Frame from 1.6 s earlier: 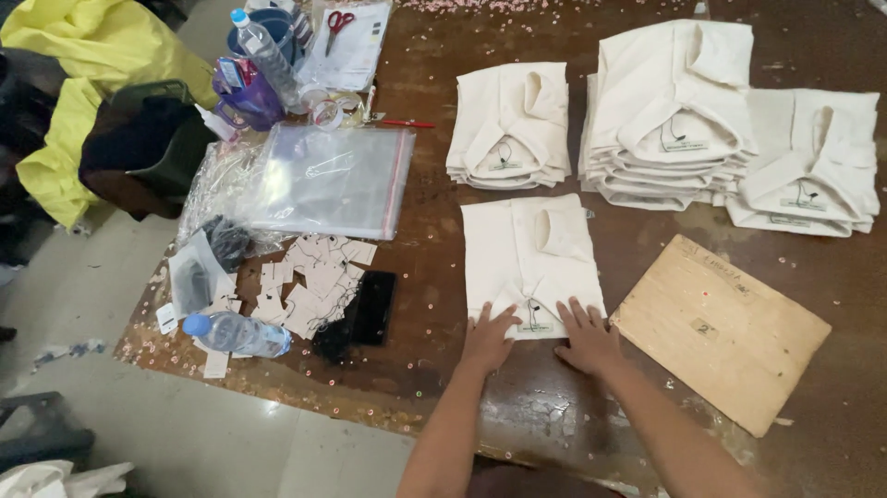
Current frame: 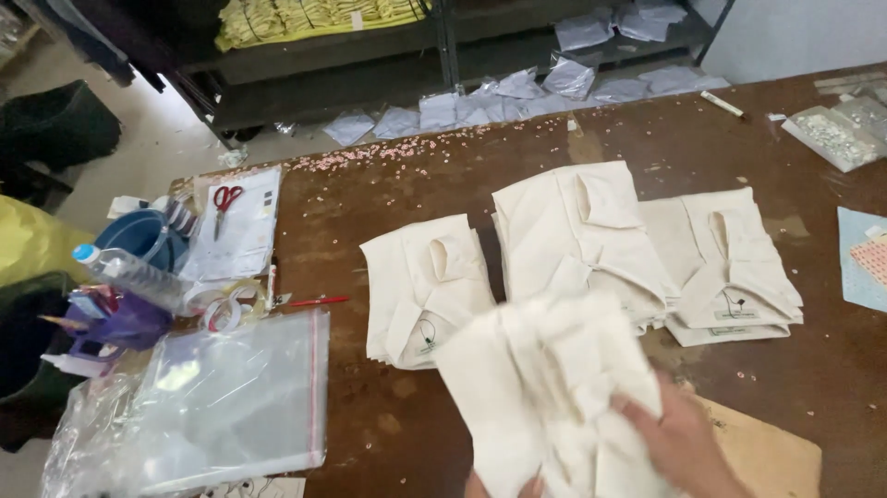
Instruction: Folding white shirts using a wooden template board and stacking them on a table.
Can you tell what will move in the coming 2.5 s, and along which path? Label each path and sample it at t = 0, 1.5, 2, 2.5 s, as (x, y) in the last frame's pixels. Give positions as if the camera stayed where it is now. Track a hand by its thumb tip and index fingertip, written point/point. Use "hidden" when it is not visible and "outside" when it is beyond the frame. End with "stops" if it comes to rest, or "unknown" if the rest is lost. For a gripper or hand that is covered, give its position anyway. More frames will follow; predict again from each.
folded white shirt: (554, 394) (571, 216) stops

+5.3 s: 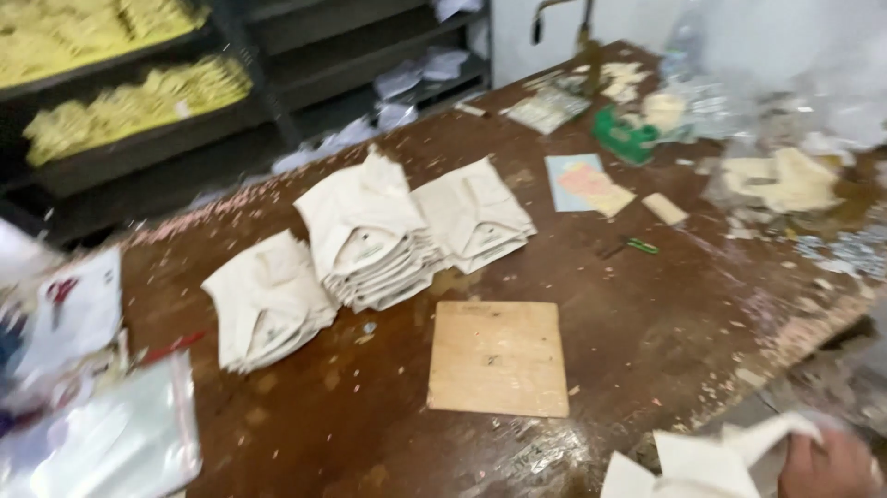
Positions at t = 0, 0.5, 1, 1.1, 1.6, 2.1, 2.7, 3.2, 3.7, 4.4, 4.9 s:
white long-sleeved shirt: (707, 468) (519, 401) (444, 441) (438, 436) (433, 426) (440, 412) (433, 407) (433, 397) (428, 432) (415, 437) (415, 437)
wooden template board: (498, 358) (498, 358) (498, 358) (498, 358) (498, 358) (498, 358) (513, 318) (523, 290) (460, 371) outside outside
right hand: (806, 424)/(817, 423) (340, 368)/(340, 364) (431, 431)/(426, 403) (471, 395)/(479, 374) (460, 349)/(473, 327) (487, 382)/(494, 357) (528, 303)/(529, 301) (535, 287)/(555, 294) unknown

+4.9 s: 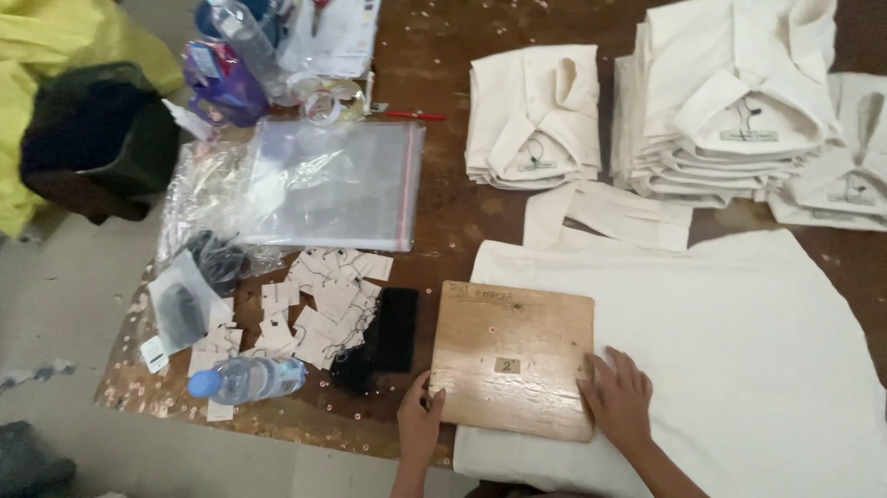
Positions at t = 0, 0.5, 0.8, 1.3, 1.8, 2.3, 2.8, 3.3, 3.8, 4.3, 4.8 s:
white long-sleeved shirt: (665, 353) (665, 353) (665, 353) (709, 419) (758, 409) (730, 351) (742, 351) (782, 353) (806, 345) (805, 344) (789, 343)
wooden template board: (513, 360) (557, 321) stops
left hand: (440, 396)/(430, 376) (437, 413)/(418, 403) (467, 467)/(459, 456) outside (541, 403)/(508, 355) (609, 482)/(625, 448) (722, 456)/(726, 428) (864, 461)/(866, 427) outside outside outside
right hand: (585, 386)/(593, 362) outside outside outside outside/(870, 474) (656, 481)/(671, 446) (885, 448)/outside outside outside outside outside

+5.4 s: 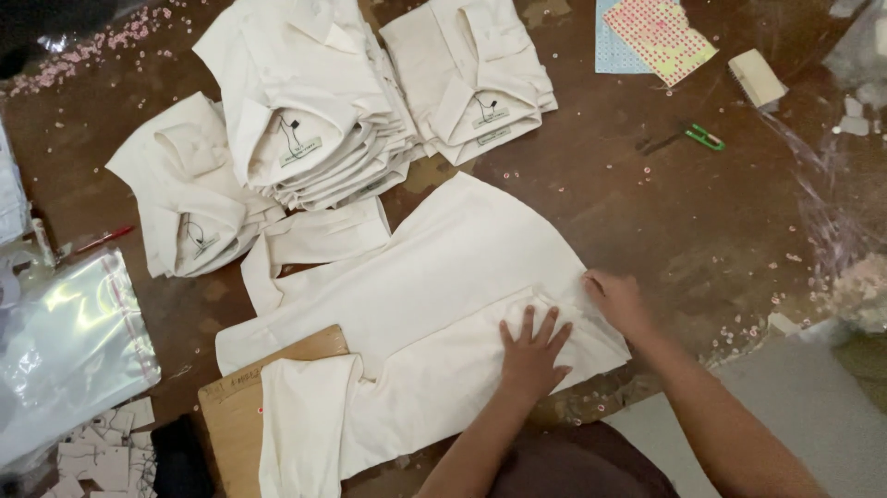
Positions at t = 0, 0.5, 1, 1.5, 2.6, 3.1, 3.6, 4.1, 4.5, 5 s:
white long-sleeved shirt: (413, 325) (415, 327) (413, 323) (412, 324) (415, 325) (415, 328) (415, 328) (392, 364) (327, 370) (309, 384)
wooden template board: (236, 415) (236, 415) (236, 415) (236, 415) (236, 415) (236, 415) (236, 415) (236, 415) (236, 415) (196, 435)
left hand: (568, 372)/(568, 329) (563, 353)/(561, 315) (558, 340)/(550, 302) (562, 313)/(562, 307) (562, 302)/(555, 300) (562, 299)/(558, 297) (521, 345)/(521, 325) (331, 469)/(314, 451) outside outside
right hand: (584, 284)/(584, 285) (575, 357)/(577, 323) (572, 375)/(587, 332) (580, 326)/(584, 323) (593, 328)/(596, 325) (599, 337)/(603, 334) (562, 359)/(554, 335) (335, 472)/(323, 450) outside/(249, 487) outside/(252, 483)

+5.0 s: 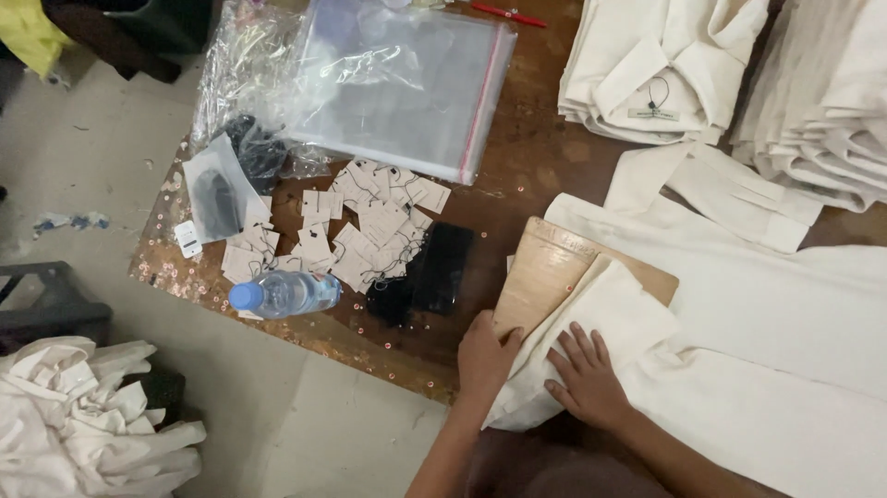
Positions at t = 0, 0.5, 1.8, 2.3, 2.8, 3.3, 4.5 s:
white long-sleeved shirt: (735, 339) (746, 359) outside outside (882, 376) (886, 375) (871, 365)
left hand: (518, 330)/(499, 327) (521, 337)/(493, 308) outside outside outside outside outside
right hand: (547, 383)/(549, 353) (543, 382)/(538, 348) outside outside outside outside outside

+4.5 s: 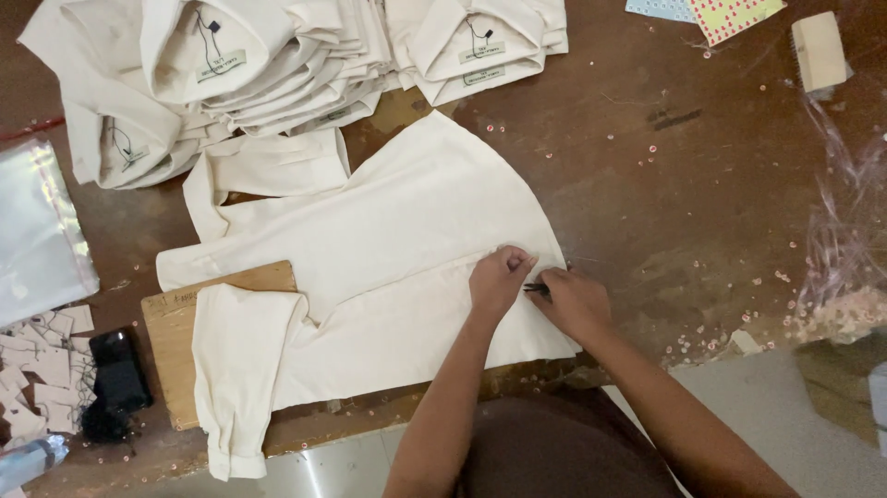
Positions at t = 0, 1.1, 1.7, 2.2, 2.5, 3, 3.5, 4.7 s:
white long-sleeved shirt: (367, 270) (369, 278) (316, 313) (240, 363) (227, 374) (303, 316) (309, 283) (303, 354)
green thread snips: (541, 288) (638, 265) (608, 302) stops
left hand: (533, 264)/(528, 264) (456, 276)/(457, 249) (189, 451)/(163, 452) (195, 445)/(198, 459) (193, 430)/(209, 409) (188, 394)/(183, 377) (144, 261)/(139, 255) (153, 365)/(171, 354)
right hand: (531, 293)/(541, 288) (641, 277)/(654, 250) (429, 317)/(443, 296) outside/(192, 459) (231, 308)/(203, 282) (445, 317)/(435, 293) (374, 180)/(375, 160) (454, 327)/(457, 316)

